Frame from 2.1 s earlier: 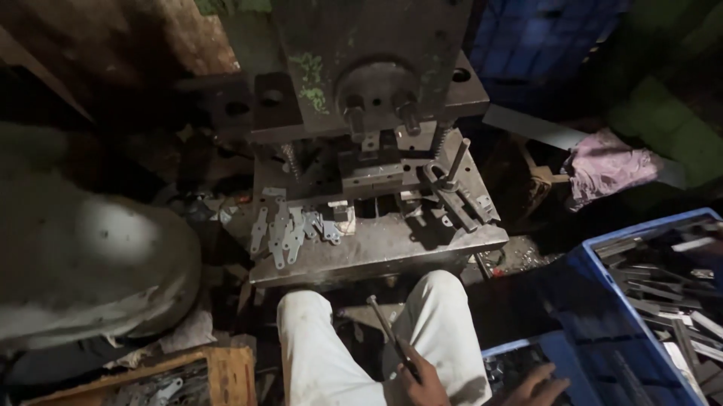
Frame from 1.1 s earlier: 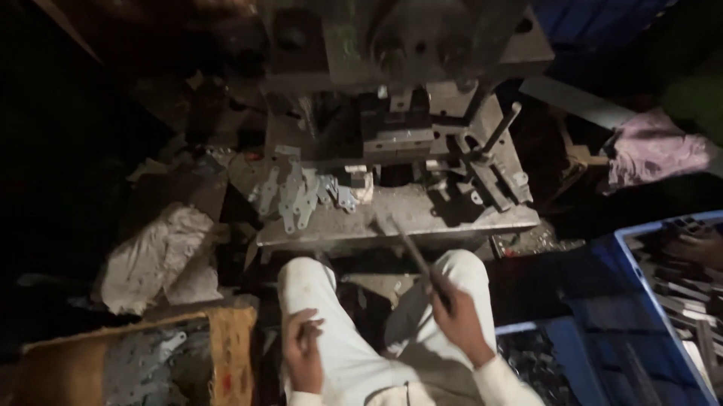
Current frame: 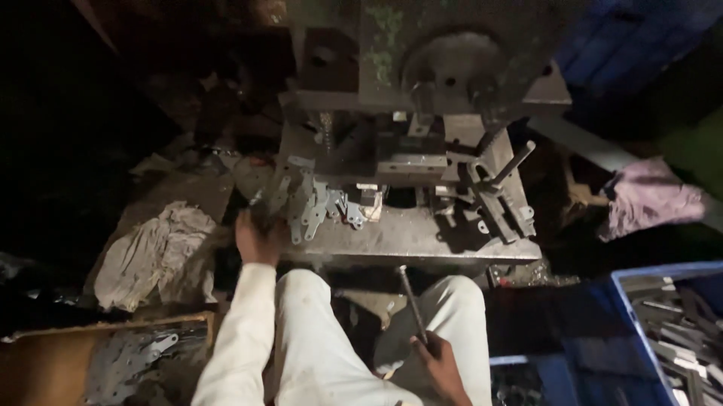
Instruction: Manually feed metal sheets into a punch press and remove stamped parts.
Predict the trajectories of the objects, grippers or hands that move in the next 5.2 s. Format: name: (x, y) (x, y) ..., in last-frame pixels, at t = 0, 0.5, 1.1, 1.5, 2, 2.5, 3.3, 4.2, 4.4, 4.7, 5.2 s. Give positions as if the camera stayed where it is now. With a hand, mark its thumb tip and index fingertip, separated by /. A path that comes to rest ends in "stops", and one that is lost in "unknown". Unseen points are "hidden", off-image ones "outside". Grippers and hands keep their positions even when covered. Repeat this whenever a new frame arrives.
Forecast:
long metal rod: (415, 307) (419, 302) (414, 301) (413, 300) (417, 305) (415, 300) (425, 298) (466, 214) (456, 181) (449, 168) (446, 168)
flat metal blank with holes: (276, 198) (283, 182) (284, 191) (350, 189) (391, 164) (431, 140) stops
left hand: (278, 219)/(258, 208) (277, 197)/(269, 187) (266, 200)/(266, 196) (339, 189)/(342, 181) (406, 150)/(407, 140) (415, 160)/(404, 131) (389, 322)/(381, 301) (371, 226)/(399, 222) (365, 180)/(402, 180) (362, 170)/(406, 175) (362, 174)/(386, 177)
right hand: (413, 339)/(416, 343) (413, 329)/(414, 333) (410, 329)/(411, 331) (411, 330)/(414, 338) (413, 332)/(418, 339) (413, 329)/(416, 332) (419, 327)/(419, 332) (469, 257)/(466, 246) (465, 221)/(466, 197) (461, 200)/(458, 172) (466, 208)/(461, 176)

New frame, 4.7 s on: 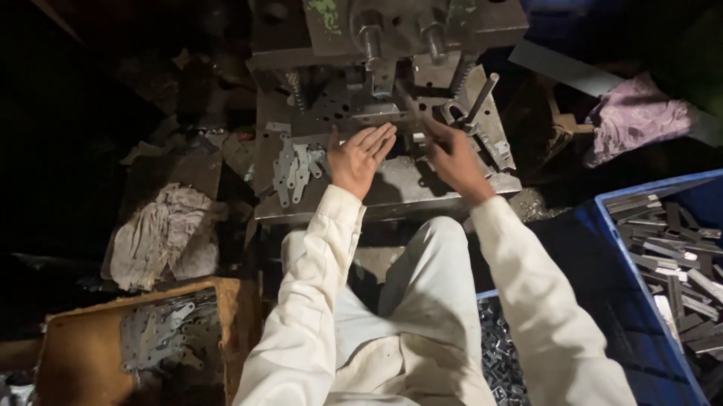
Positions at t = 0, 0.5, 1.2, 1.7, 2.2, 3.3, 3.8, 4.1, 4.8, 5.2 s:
long metal rod: (417, 116) (412, 116) (411, 289) (405, 294) (398, 299) (398, 299) (400, 294) (399, 295) (392, 279) (390, 278)
flat metal blank with holes: (383, 85) (383, 85) (415, 187) hidden hidden hidden hidden hidden hidden hidden
flat metal blank with holes: hidden hidden (282, 164) (282, 164) (286, 156) (349, 89) (397, 84) (385, 81) stops
left hand: (332, 130)/(378, 129) (334, 134)/(359, 134) (405, 164)/(410, 166) (506, 269)/(504, 246) (288, 158)/(281, 149) (356, 127)/(355, 119) (382, 108)/(374, 84) (384, 120)/(371, 92) (358, 252)/(349, 239) (355, 252)/(350, 239)
right hand: (431, 147)/(426, 118) (435, 154)/(428, 123) (408, 302)/(409, 283) (399, 315)/(395, 302) (392, 310)/(392, 288) (393, 311)/(395, 287) stops

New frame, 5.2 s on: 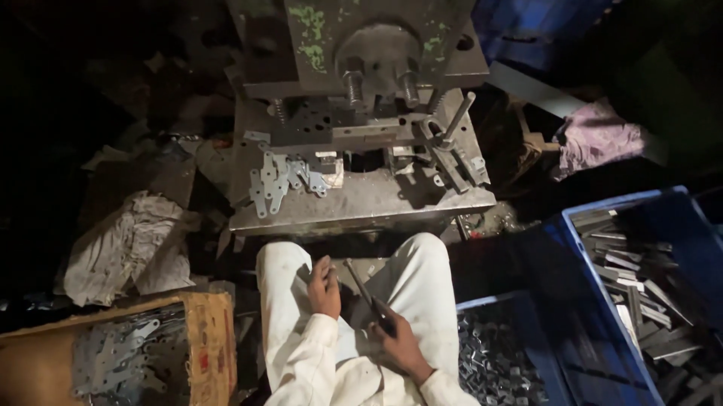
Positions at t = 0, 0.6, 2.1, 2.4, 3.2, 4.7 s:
long metal rod: (367, 295) (404, 217) (400, 131) (402, 132) (388, 146) (349, 316)
left hand: (333, 270)/(328, 258) (325, 218)/(351, 211) (305, 148)/(330, 147) (306, 146)/(331, 141) (306, 133)/(331, 136) (550, 317)/(548, 299)
right hand: (373, 327)/(375, 303) (413, 258)/(413, 234) (415, 168)/(406, 146) (414, 168)/(409, 147) (406, 186)/(400, 159) (381, 326)/(381, 314)

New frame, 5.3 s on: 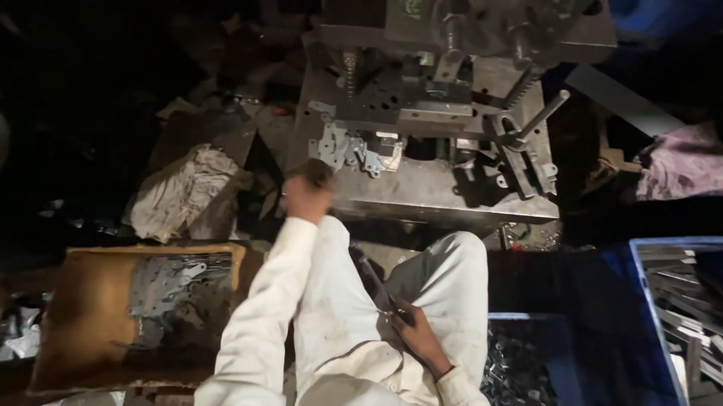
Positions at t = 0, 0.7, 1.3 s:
flat metal blank with holes: (314, 152) (314, 152) (327, 133)
left hand: (336, 178)/(330, 171) (305, 164)/(299, 156) (327, 145)/(319, 141)

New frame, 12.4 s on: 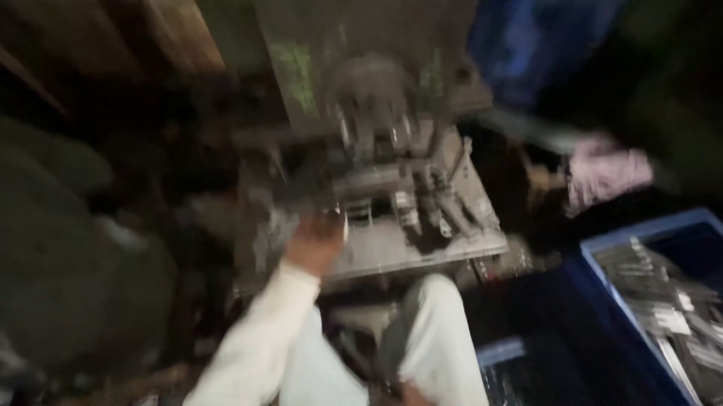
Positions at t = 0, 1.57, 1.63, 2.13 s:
left hand: (335, 230)/(339, 214) (374, 334)/(360, 317) (375, 338)/(361, 320) (378, 333)/(364, 314)

